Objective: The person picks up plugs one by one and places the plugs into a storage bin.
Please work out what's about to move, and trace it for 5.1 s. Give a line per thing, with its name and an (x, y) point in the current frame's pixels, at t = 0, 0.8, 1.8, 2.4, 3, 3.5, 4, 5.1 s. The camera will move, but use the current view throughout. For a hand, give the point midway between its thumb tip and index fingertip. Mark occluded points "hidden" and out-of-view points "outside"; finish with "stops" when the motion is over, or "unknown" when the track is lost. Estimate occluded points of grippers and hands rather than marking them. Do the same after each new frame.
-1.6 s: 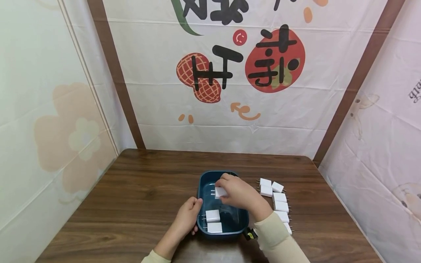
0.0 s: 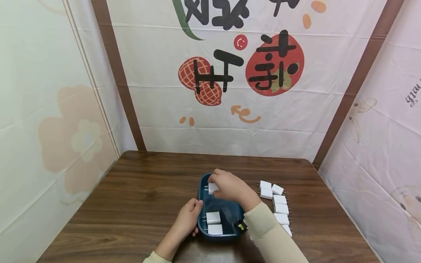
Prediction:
white charger plug: (214, 188) (210, 192) (210, 200) (210, 205) (210, 206) (210, 206) (210, 206) (213, 207)
right hand: (202, 188) (199, 192) (200, 201) (201, 205) (200, 207) (199, 208) (200, 207) (200, 197)

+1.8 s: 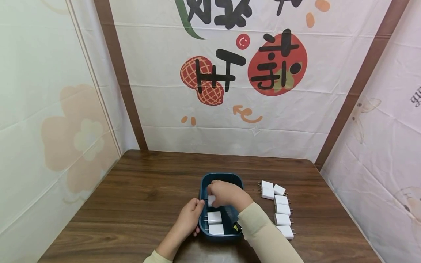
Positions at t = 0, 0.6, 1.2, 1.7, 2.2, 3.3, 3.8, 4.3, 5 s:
right hand: (202, 201) (202, 205) (201, 207) (201, 207) (201, 207) (202, 197) (205, 193) (216, 192) (228, 195)

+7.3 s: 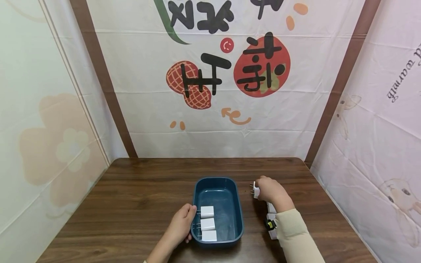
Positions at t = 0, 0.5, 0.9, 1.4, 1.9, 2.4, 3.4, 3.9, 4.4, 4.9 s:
white charger plug: (257, 193) (257, 193) (257, 194) (257, 194) (257, 195) (257, 195) (254, 192) (252, 190) (249, 188) (247, 187)
right hand: (248, 192) (250, 193) (250, 192) (250, 192) (250, 193) (249, 194) (247, 192) (244, 189) (242, 188) (238, 188)

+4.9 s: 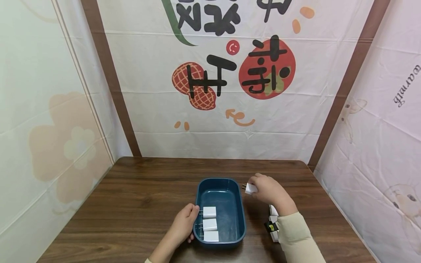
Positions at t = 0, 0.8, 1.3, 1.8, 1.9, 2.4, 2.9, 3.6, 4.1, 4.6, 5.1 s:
white charger plug: (251, 188) (247, 188) (243, 185) (238, 186) (237, 186) (233, 187) (228, 187) (224, 188) (220, 190) (217, 192) (214, 195)
right hand: (241, 189) (238, 187) (233, 185) (228, 185) (228, 185) (223, 186) (219, 187) (214, 188) (211, 189) (207, 191) (205, 194)

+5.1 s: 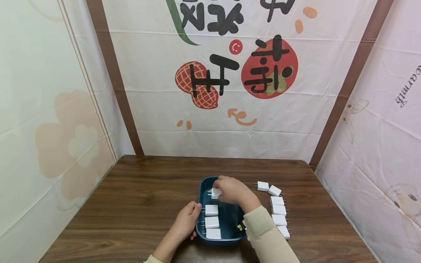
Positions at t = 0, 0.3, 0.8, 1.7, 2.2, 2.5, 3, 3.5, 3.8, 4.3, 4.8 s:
white charger plug: (216, 194) (216, 194) (213, 196) (211, 199) stops
right hand: (207, 192) (205, 193) (203, 196) (202, 198) (203, 199) (203, 201) (203, 202) (201, 202) (200, 198) (199, 195) (202, 190)

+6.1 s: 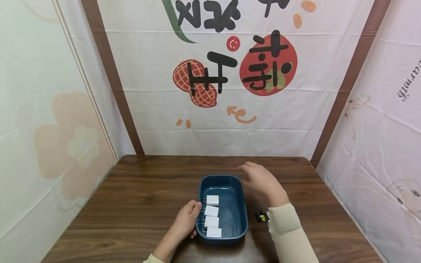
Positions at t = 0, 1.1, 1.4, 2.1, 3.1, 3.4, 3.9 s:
right hand: (231, 175) (250, 179) (251, 179) (253, 181) (252, 180) (250, 178) (248, 175)

